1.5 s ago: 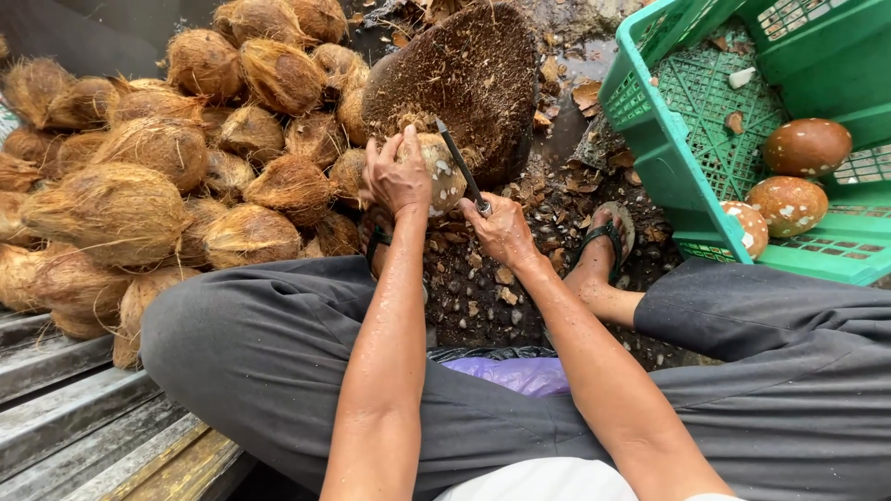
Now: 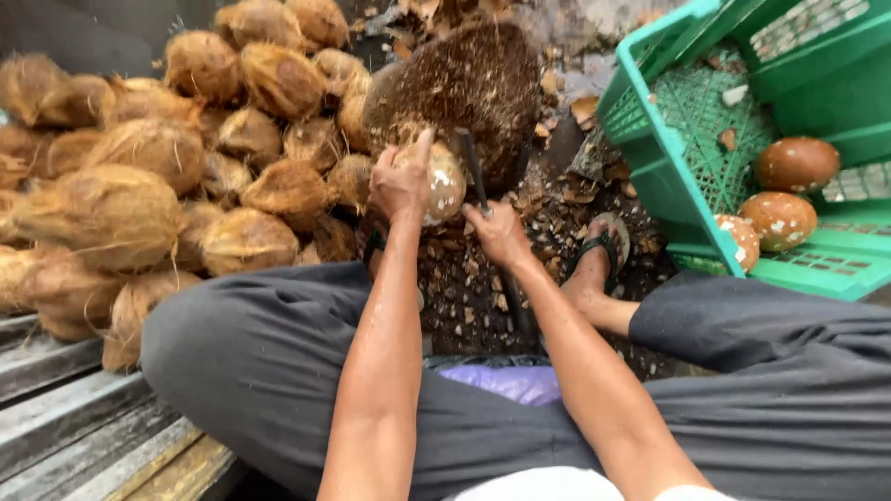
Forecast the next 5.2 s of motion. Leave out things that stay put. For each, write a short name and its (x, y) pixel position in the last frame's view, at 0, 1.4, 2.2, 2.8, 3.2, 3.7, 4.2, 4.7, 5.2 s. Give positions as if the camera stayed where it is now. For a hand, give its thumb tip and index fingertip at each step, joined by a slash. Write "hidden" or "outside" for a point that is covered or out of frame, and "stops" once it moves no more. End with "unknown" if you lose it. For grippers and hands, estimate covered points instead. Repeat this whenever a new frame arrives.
dark metal cleaver: (476, 175) (484, 171) (471, 160) (464, 178) (490, 152) (473, 164) (471, 164) (519, 142) (508, 146)
left hand: (426, 143)/(406, 156) (407, 124)/(400, 139) (408, 129)/(402, 144) (406, 133)/(401, 149) (399, 140)/(391, 156) (392, 141)/(386, 159) (389, 143)/(388, 163) (405, 135)/(395, 147) (405, 135)/(392, 148)
right hand: (465, 212)/(479, 235) (469, 191)/(478, 217) (467, 191)/(477, 215) (461, 213)/(474, 230) (469, 187)/(478, 218) (460, 198)/(470, 224) (459, 200)/(468, 225) (489, 170)/(494, 200) (482, 176)/(486, 204)

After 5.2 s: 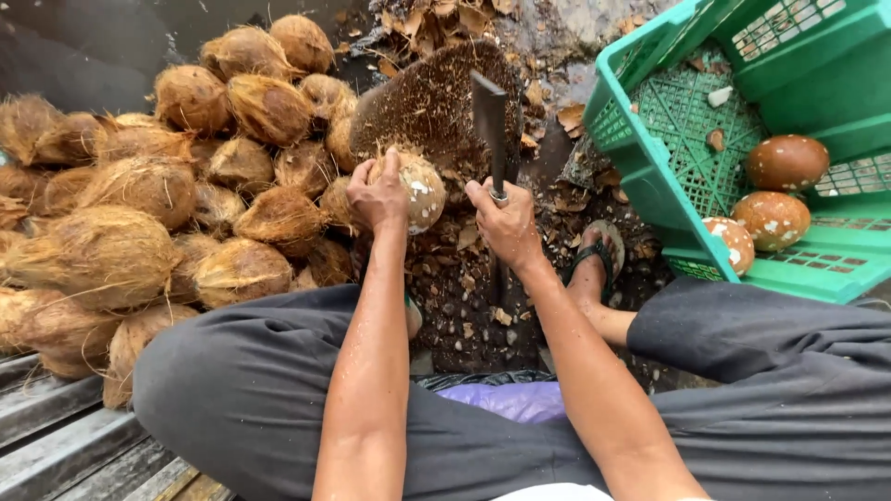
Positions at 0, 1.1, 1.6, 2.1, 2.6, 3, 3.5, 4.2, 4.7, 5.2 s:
pale dehusked coconut with white spots: (409, 191) (405, 189) (418, 185) (424, 187) (426, 186) (418, 180) (420, 181) (418, 185) (426, 183) (427, 185)
dark metal cleaver: (496, 152) (478, 172) (454, 183) (474, 183) (478, 184) (473, 178) (476, 158) (465, 182) (472, 170) (485, 155)
left hand: (394, 146)/(383, 159) (411, 160)/(380, 158) (402, 153)/(388, 168) (409, 154)/(390, 164) (414, 152)/(397, 160) (393, 145)/(394, 143) (389, 144)/(398, 148) (390, 149)/(401, 149) stops
right hand: (472, 183)/(478, 211) (466, 207)/(478, 222) (463, 210)/(474, 231) (464, 213)/(477, 237) (470, 217)/(485, 241) (467, 209)/(481, 235) (462, 193)/(475, 222) (463, 213)/(474, 230) (461, 206)/(473, 234) (463, 192)/(477, 226)

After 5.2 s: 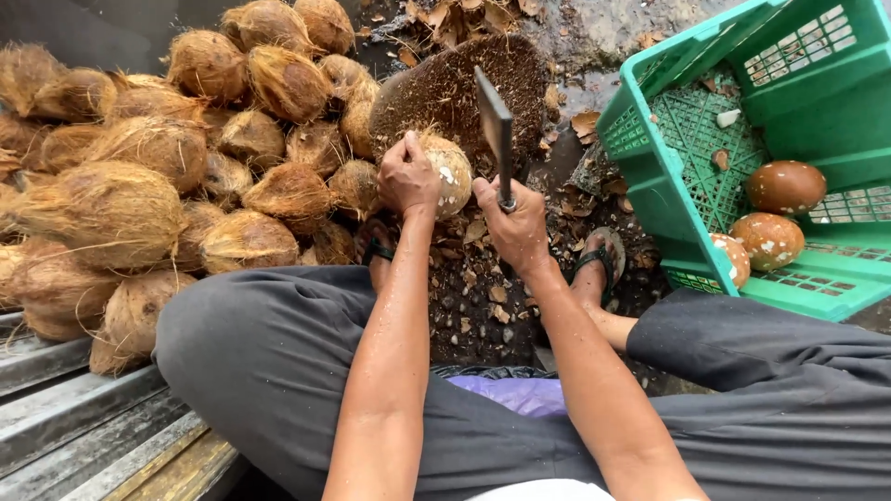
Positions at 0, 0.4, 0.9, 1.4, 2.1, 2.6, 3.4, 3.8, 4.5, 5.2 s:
pale dehusked coconut with white spots: (434, 177) (430, 184) (429, 183) (426, 181) (422, 179) (425, 179) (420, 188) (417, 179) (426, 167) (418, 167)
dark metal cleaver: (501, 150) (497, 152) (508, 150) (505, 154) (488, 171) (471, 162) (477, 181) (493, 166) (515, 149) (467, 183)
left hand: (407, 141)/(413, 141) (402, 140)/(413, 142) (399, 142)/(411, 146) (398, 137)/(405, 141) (402, 134)/(397, 145) (407, 135)/(403, 142) (403, 138)/(395, 140) (425, 135)/(395, 141) (420, 128)/(404, 127) (415, 125)/(399, 125)
right hand: (476, 184)/(487, 220) (476, 185)/(488, 217) (475, 179)/(486, 214) (480, 183)/(488, 211) (482, 207)/(489, 217) (462, 196)/(477, 228) (465, 206)/(480, 235) (480, 201)/(496, 225) (479, 181)/(484, 213) (458, 226)/(459, 232)

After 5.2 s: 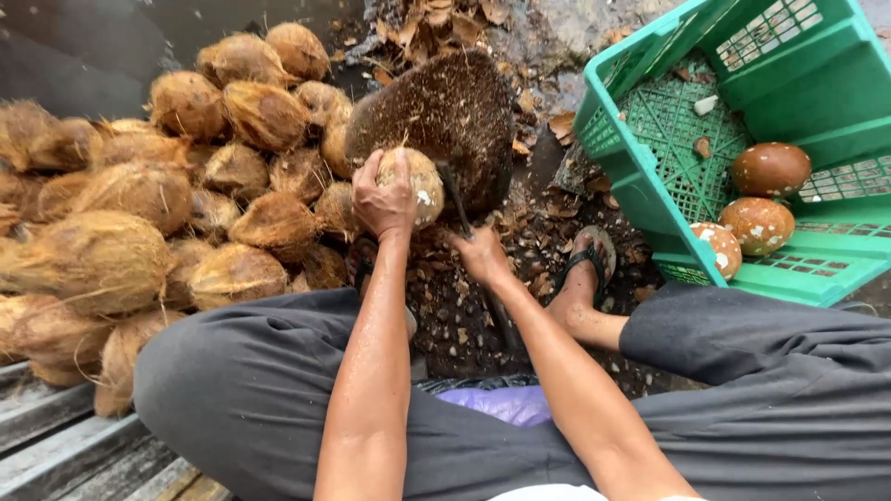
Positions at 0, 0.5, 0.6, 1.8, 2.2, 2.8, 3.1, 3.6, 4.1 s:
dark metal cleaver: (457, 199) (473, 186) (478, 184) (463, 198) (472, 194) (477, 164) (448, 184) (480, 169) (467, 189)
left hand: (399, 149)/(384, 150) (436, 182)/(379, 158) (427, 178)/(380, 158) (386, 152)/(375, 166) (398, 151)/(373, 161) (396, 148)/(385, 160) (391, 155)/(380, 165) (387, 155)/(379, 166) (417, 170)/(381, 170)
right hand: (452, 241)/(454, 247) (462, 224)/(477, 243) (468, 223)/(482, 242) (454, 232)/(463, 254) (458, 220)/(462, 242) (454, 200)/(463, 231) (437, 224)/(451, 248) (448, 209)/(455, 231) (461, 234)/(471, 241)

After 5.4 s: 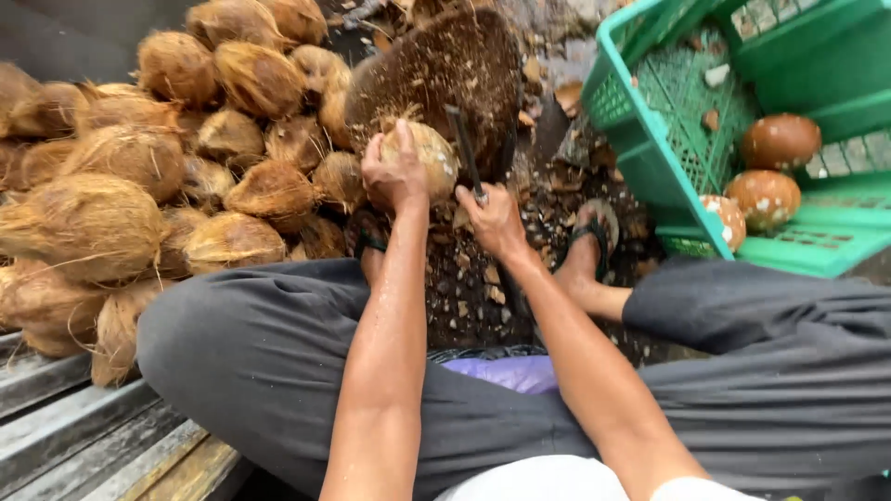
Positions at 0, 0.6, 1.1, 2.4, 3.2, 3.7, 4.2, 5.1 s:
dark metal cleaver: (468, 154) (453, 163) (467, 166) (446, 172) (444, 166) (451, 173) (470, 158) (464, 150)
left hand: (406, 131)/(390, 143) (397, 136)/(382, 148) (397, 138)/(384, 144) (358, 148)/(366, 124) (367, 132)/(369, 141) (387, 110)/(363, 154) (407, 124)/(376, 145) (400, 133)/(385, 140)

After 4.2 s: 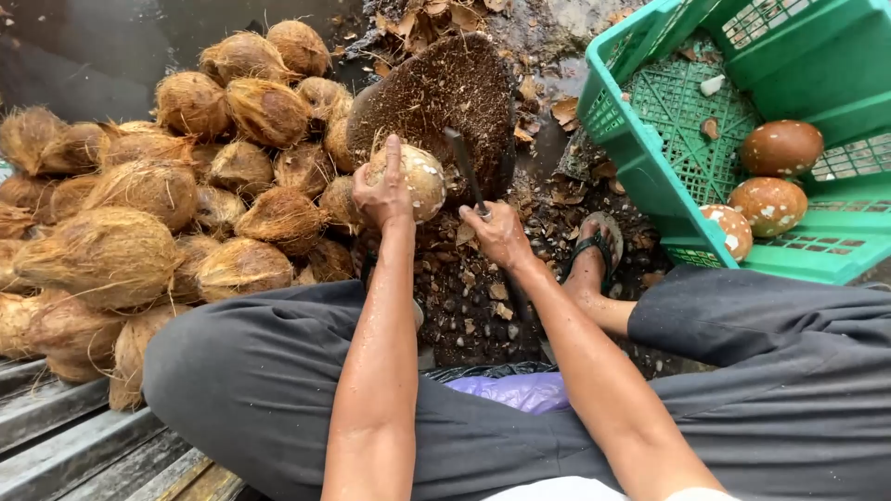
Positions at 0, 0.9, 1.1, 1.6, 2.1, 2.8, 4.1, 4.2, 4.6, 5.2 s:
dark metal cleaver: (469, 171) (461, 165) (460, 163) (453, 181) (499, 139) (465, 163) (466, 177) (470, 171) (455, 185) (474, 177)
left hand: (405, 141)/(377, 162) (399, 149)/(386, 156) (405, 151)/(387, 155) (408, 160)/(388, 162) (409, 151)/(384, 150) (416, 159)/(391, 156) (420, 163)/(387, 168) (413, 168)/(389, 172) (403, 155)/(382, 158) (402, 157)/(380, 160)
right hand: (459, 208)/(474, 233) (450, 209)/(463, 234) (454, 208)/(468, 231) (449, 224)/(464, 241) (463, 192)/(472, 217) (456, 202)/(468, 222) (460, 224)/(462, 231) (467, 224)/(465, 224) (450, 221)/(462, 243) (460, 212)/(473, 236)

